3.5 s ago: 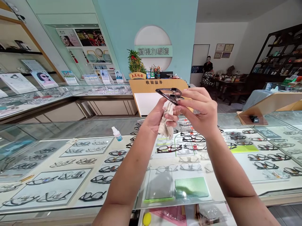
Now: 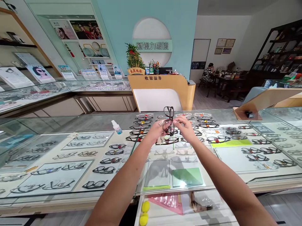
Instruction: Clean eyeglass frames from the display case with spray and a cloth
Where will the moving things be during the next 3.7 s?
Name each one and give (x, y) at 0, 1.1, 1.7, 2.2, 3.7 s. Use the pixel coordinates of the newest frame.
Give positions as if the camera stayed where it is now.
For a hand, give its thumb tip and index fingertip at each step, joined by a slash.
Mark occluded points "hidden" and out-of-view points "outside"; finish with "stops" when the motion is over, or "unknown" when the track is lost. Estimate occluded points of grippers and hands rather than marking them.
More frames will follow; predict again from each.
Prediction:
dark-framed eyeglasses: (169, 121) (171, 126) (182, 112) (189, 109) (182, 114)
beige cleaning cloth: (162, 124) (157, 129) (155, 129) hidden (149, 118)
small spray bottle: (117, 127) (117, 127) (117, 127) (116, 129) (154, 114)
left hand: (174, 123)/(168, 126) (150, 114)/(160, 114) (149, 113)/(156, 117) (126, 117)/(111, 118) (158, 112)/(156, 112)
right hand: (173, 121)/(171, 123) (179, 122)/(178, 125) (186, 113)/(186, 115) (193, 110)/(194, 111) (179, 116)/(185, 119)

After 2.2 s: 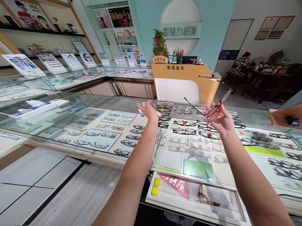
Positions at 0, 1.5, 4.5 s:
dark-framed eyeglasses: (215, 102) (207, 106) (203, 110)
small spray bottle: (141, 110) (179, 102) (145, 104)
left hand: (150, 102)/(138, 101) (181, 101)/(179, 100) (149, 108)/(146, 105)
right hand: (220, 104)/(220, 105) (204, 108)/(209, 112) (207, 108)/(204, 112)

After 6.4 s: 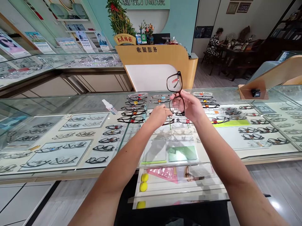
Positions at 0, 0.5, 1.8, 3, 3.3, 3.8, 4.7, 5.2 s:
dark-framed eyeglasses: (176, 94) (178, 92) (170, 97) (169, 98) (168, 98) (166, 97) (168, 97) (165, 98)
beige cleaning cloth: hidden (165, 108) (161, 104) (166, 114) (168, 114) (165, 112) (168, 113) (165, 113)
left hand: (168, 115)/(171, 116) (162, 103)/(166, 102) (166, 101)/(167, 100) (172, 109)/(171, 109) (175, 111)/(172, 110) (166, 101)/(167, 106) (176, 111)/(172, 108) (166, 102)/(168, 104)
right hand: (179, 90)/(179, 97) (181, 88)/(180, 95) (172, 97)/(173, 99) (170, 97)/(172, 100) (170, 96)/(171, 100) (167, 98)/(169, 103) (170, 96)/(172, 101) (166, 99)/(168, 104)

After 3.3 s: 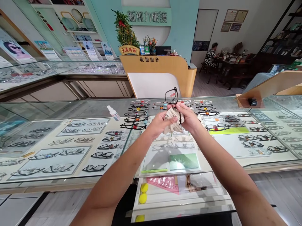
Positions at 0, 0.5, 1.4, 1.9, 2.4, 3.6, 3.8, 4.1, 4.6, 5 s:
dark-framed eyeglasses: (174, 105) (172, 105) (174, 105) (171, 106) (176, 106) (176, 103) (170, 108) (171, 109) (170, 110) (168, 115)
beige cleaning cloth: (173, 121) (170, 119) (173, 119) (170, 119) (171, 121) (165, 112) (160, 111) (162, 112) (159, 113) (159, 113)
left hand: (180, 118)/(176, 116) (172, 108)/(172, 113) (181, 118)/(176, 115) (173, 109)/(173, 111) (179, 121)/(177, 116) (163, 104)/(166, 106) (157, 99)/(161, 104) (158, 101)/(163, 105) (158, 102)/(161, 109) (159, 103)/(160, 109)
right hand: (175, 104)/(176, 108) (173, 105)/(175, 110) (176, 104)/(177, 109) (173, 106)/(173, 112) (178, 102)/(176, 108) (179, 102)/(174, 105) (172, 108)/(169, 111) (173, 107)/(171, 111) (170, 110)/(170, 113) (167, 114)/(167, 118)

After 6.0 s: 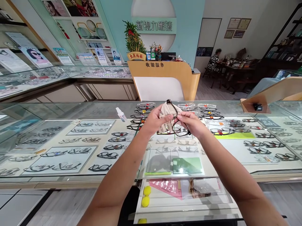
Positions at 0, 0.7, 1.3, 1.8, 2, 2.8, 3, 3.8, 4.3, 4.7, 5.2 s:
dark-framed eyeglasses: (176, 118) (174, 116) (173, 112) (167, 117) (182, 104) (178, 113) (178, 110) (177, 55) (180, 53) (177, 54) (185, 56)
beige cleaning cloth: (167, 116) (165, 115) (162, 109) (156, 110) (152, 110) (165, 116) (162, 114) (136, 72) (132, 69) (131, 71) (139, 73)
left hand: (175, 117)/(171, 111) (159, 100)/(162, 107) (153, 98)/(160, 97) (146, 96)/(154, 98) (161, 102)/(155, 115) (176, 118)/(168, 99) (175, 116)/(165, 97) (170, 70)/(138, 41) (165, 67)/(143, 39) (166, 69)/(141, 40) (169, 71)/(150, 50)
right hand: (176, 117)/(175, 122) (176, 115)/(177, 120) (172, 117)/(174, 119) (166, 124)/(166, 124) (183, 109)/(180, 109) (181, 115)/(180, 119) (183, 113)/(181, 114) (194, 77)/(222, 34) (197, 74)/(221, 40) (197, 74)/(214, 43) (202, 73)/(223, 37)

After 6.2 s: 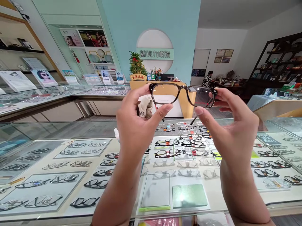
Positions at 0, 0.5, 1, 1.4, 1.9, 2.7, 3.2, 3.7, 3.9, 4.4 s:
dark-framed eyeglasses: (183, 95) (176, 96) (176, 96) (182, 93) (183, 94) (180, 91) (182, 93) (187, 97) (188, 97) (185, 96)
beige cleaning cloth: (145, 107) (145, 109) (145, 109) (147, 106) (152, 105) (149, 108) (151, 106) (154, 107) (155, 108) (151, 104)
left hand: (171, 106)/(153, 87) (175, 109)/(150, 83) (177, 111)/(152, 82) (174, 106)/(153, 87) (177, 106)/(157, 85) (175, 106)/(144, 77) (176, 106)/(150, 79) (181, 109)/(156, 82) (182, 109)/(157, 85) (175, 105)/(157, 87)
right hand: (197, 111)/(211, 89) (192, 110)/(195, 95) (190, 110)/(191, 100) (195, 107)/(208, 84) (194, 110)/(220, 77) (206, 103)/(210, 81) (221, 98)/(217, 81) (225, 91)/(217, 88) (224, 90)/(214, 88) (221, 91)/(211, 95)

